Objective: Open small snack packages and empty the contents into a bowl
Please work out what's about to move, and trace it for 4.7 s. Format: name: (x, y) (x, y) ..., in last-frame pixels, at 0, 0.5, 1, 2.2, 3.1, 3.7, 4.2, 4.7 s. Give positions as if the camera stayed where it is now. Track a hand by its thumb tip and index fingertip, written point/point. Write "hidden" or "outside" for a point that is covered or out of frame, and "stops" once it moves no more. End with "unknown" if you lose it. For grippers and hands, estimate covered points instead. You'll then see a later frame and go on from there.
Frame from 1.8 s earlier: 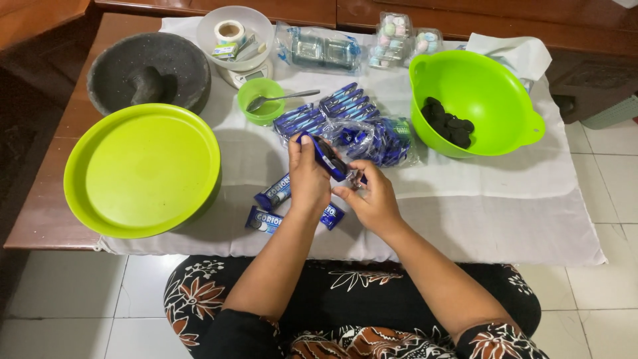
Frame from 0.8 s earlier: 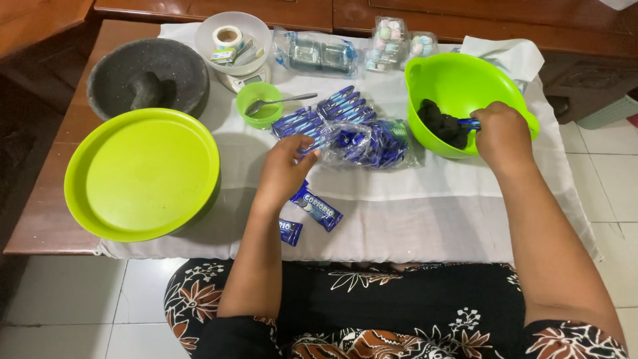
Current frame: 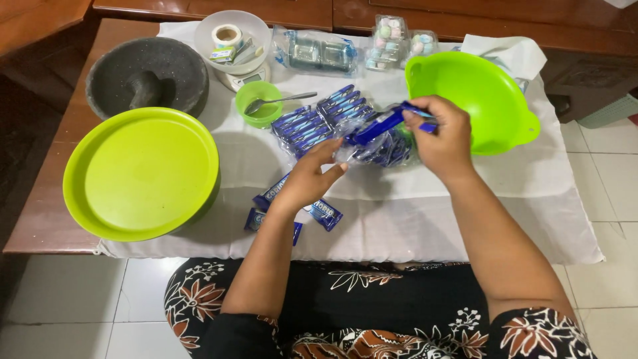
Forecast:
blue cookie packet: (384, 124) (354, 153) (350, 150) (354, 145) hidden hidden hidden hidden
blue cookie packet: (321, 211) (321, 211) (321, 211) (321, 211) (321, 211) (340, 182) (349, 157) (358, 187)
left hand: (345, 167)/(342, 142) (346, 170)/(342, 147) (337, 171)/(342, 143) (342, 167)/(341, 137) (323, 154)/(325, 126) (318, 144)/(320, 128) (337, 152)/(328, 146) (360, 172)/(367, 168)
right hand: (406, 113)/(410, 106) (359, 146)/(356, 146) (360, 163)/(361, 160) (342, 159)/(351, 129) (344, 177)/(350, 155) (348, 196)/(344, 190) (367, 172)/(369, 174) (370, 171)/(367, 167)

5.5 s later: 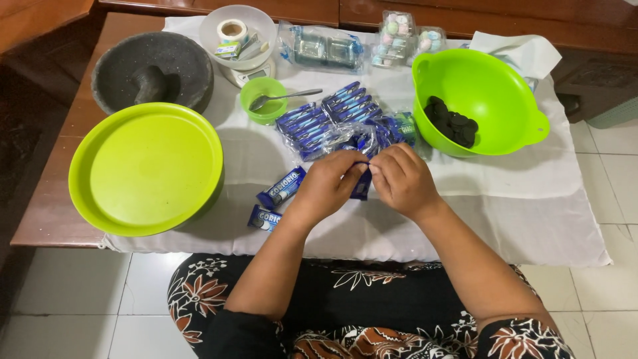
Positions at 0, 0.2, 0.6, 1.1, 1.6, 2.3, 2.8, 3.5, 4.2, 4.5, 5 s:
blue cookie packet: (362, 182) (365, 172) (370, 177) (344, 182) (330, 166) (477, 111) (488, 114) (359, 149) (342, 162) (345, 160) (351, 156)
blue cookie packet: (282, 187) (282, 187) (282, 187) (282, 187) (282, 187) (290, 187) (296, 180) (310, 153) (308, 153) (310, 154) (319, 157)
left hand: (362, 165)/(367, 161) (358, 166)/(365, 168) (363, 163)/(371, 166) (336, 146)/(341, 146) (299, 139)/(304, 140) (292, 182)/(282, 161) (287, 195)/(288, 181) (331, 151)/(320, 139) (326, 145)/(324, 142) (330, 145)/(328, 142) (340, 153)/(335, 146)
right hand: (372, 166)/(372, 163) (373, 169)/(374, 170) (375, 176)/(366, 179) (355, 189)/(353, 191) (343, 190)/(358, 171) (490, 115)/(495, 110) (509, 117)/(502, 115) (360, 129)/(356, 128) (346, 149)/(348, 151) (359, 159)/(354, 155) (365, 149)/(364, 151)

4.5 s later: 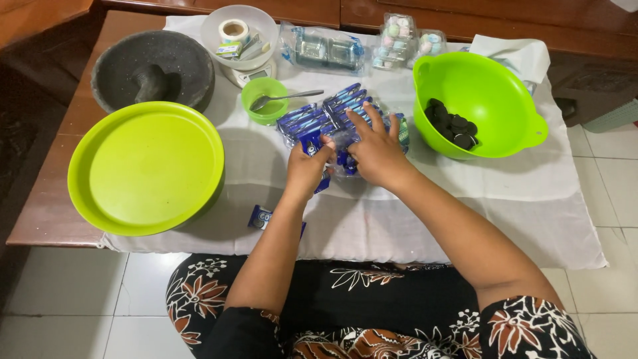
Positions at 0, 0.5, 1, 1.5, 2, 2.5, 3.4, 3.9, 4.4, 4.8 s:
blue cookie packet: (314, 154) (322, 157) (316, 158) (306, 154) (334, 152) (353, 148) (359, 195) (357, 176) (351, 177) (323, 169)
left hand: (331, 145)/(330, 143) (341, 154)/(336, 147) (333, 145)/(328, 141) (288, 126)/(305, 125) (308, 138)/(319, 131) (336, 147)/(322, 148) (355, 158)/(359, 170) (355, 162)/(361, 161) (346, 153)/(350, 152) (307, 136)/(313, 134)
right hand: (361, 160)/(355, 156) (366, 150)/(365, 152) (352, 171)/(354, 159) (357, 149)/(368, 147) (351, 175)/(345, 169) (379, 158)/(372, 166) (362, 163)/(362, 162) (366, 162)/(368, 166) (354, 156)/(356, 156) (343, 204)/(337, 207)

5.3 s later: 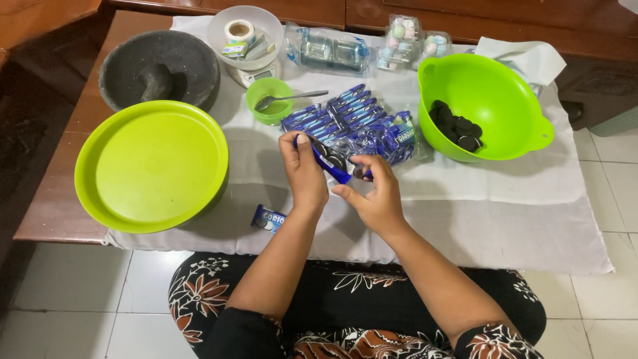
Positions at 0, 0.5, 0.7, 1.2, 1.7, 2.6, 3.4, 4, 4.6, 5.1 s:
blue cookie packet: (328, 161) (457, 110) (495, 103) (498, 106) (366, 160) (350, 159) hidden hidden hidden hidden
blue cookie packet: (269, 219) (269, 219) (269, 219) (269, 219) (269, 219) (269, 219) (269, 219) (269, 219) (296, 221) (298, 210)
clear plastic bag of blue wrappers: (377, 142) (377, 142) (377, 142) (378, 140) (383, 147) (372, 150) (368, 148) (375, 139) (390, 133) (387, 132)
left hand: (297, 138)/(301, 137) (333, 134)/(322, 118) (321, 141)/(310, 131) (321, 165)/(313, 150) (344, 149)/(343, 149) (338, 142)/(339, 142) (331, 139)/(331, 140) (333, 144)/(330, 133) (299, 220)/(307, 192) (293, 215)/(300, 198)
right hand: (331, 189)/(353, 160) (471, 120)/(484, 122) (499, 112)/(509, 103) (513, 114)/(511, 105) (372, 150)/(364, 151) (352, 144)/(352, 149) (360, 156)/(359, 146) (359, 159)/(358, 143) (350, 173)/(352, 152) (366, 163)/(368, 155)

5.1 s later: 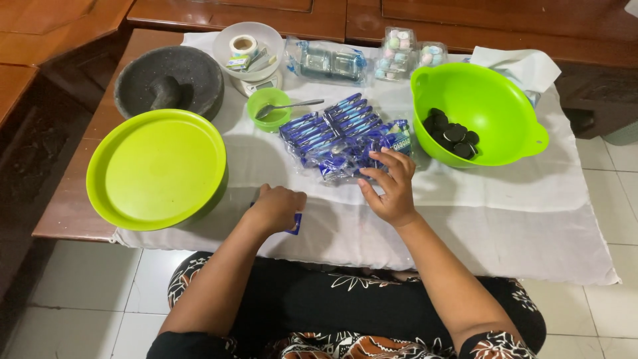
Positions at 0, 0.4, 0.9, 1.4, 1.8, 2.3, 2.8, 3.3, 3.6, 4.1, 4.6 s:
blue cookie packet: (290, 222) (297, 208) (284, 232) (327, 166) (367, 153) (359, 150) (337, 176) (318, 184) (315, 191) (283, 169) (291, 164)
left hand: (290, 228)/(297, 211) (299, 205)/(300, 200) (302, 225)/(303, 216) (331, 147)/(325, 141) (352, 159)/(350, 148) (352, 171)/(347, 153) (353, 171)/(352, 156) (333, 157)/(336, 166) (324, 157)/(329, 168) (272, 141)/(280, 145) (263, 141)/(271, 143)
right hand: (357, 179)/(360, 171) (357, 184)/(356, 179) (333, 234)/(331, 220) (354, 185)/(351, 169) (380, 154)/(372, 158) (391, 143)/(389, 142) (351, 168)/(352, 165) (340, 166)/(337, 161) (335, 165)/(330, 163) (323, 220)/(323, 221) (347, 180)/(344, 178)

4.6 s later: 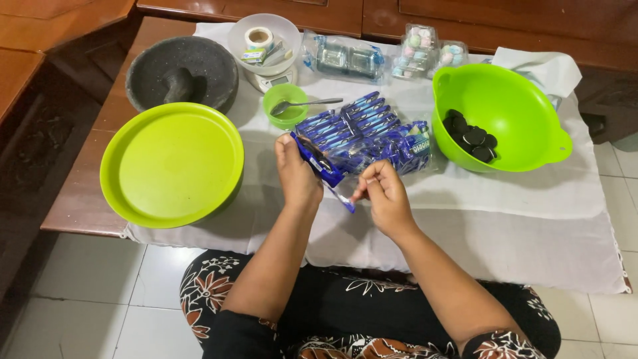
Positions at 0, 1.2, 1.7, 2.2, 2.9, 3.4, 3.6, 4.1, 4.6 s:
blue cookie packet: (319, 162) (302, 154) (301, 154) (302, 154) (304, 155) (326, 159) (352, 148) (521, 102) (514, 115)
torn strip of blue wrapper: (344, 200) (319, 209) hidden hidden hidden hidden hidden hidden hidden
left hand: (283, 136)/(292, 138) (265, 139)/(275, 139) (265, 139)/(275, 140) (265, 138)/(276, 139) (268, 137)/(278, 140) (291, 139)/(299, 142) (317, 137)/(323, 133) (338, 144)/(338, 141) (337, 169)/(337, 142)
right hand: (368, 177)/(366, 176) (337, 207)/(339, 209) (367, 148)/(366, 152) (371, 167)/(381, 147) (372, 160)/(380, 155) (333, 186)/(344, 174) (371, 162)/(374, 157) (544, 111)/(548, 100) (536, 122)/(523, 112)

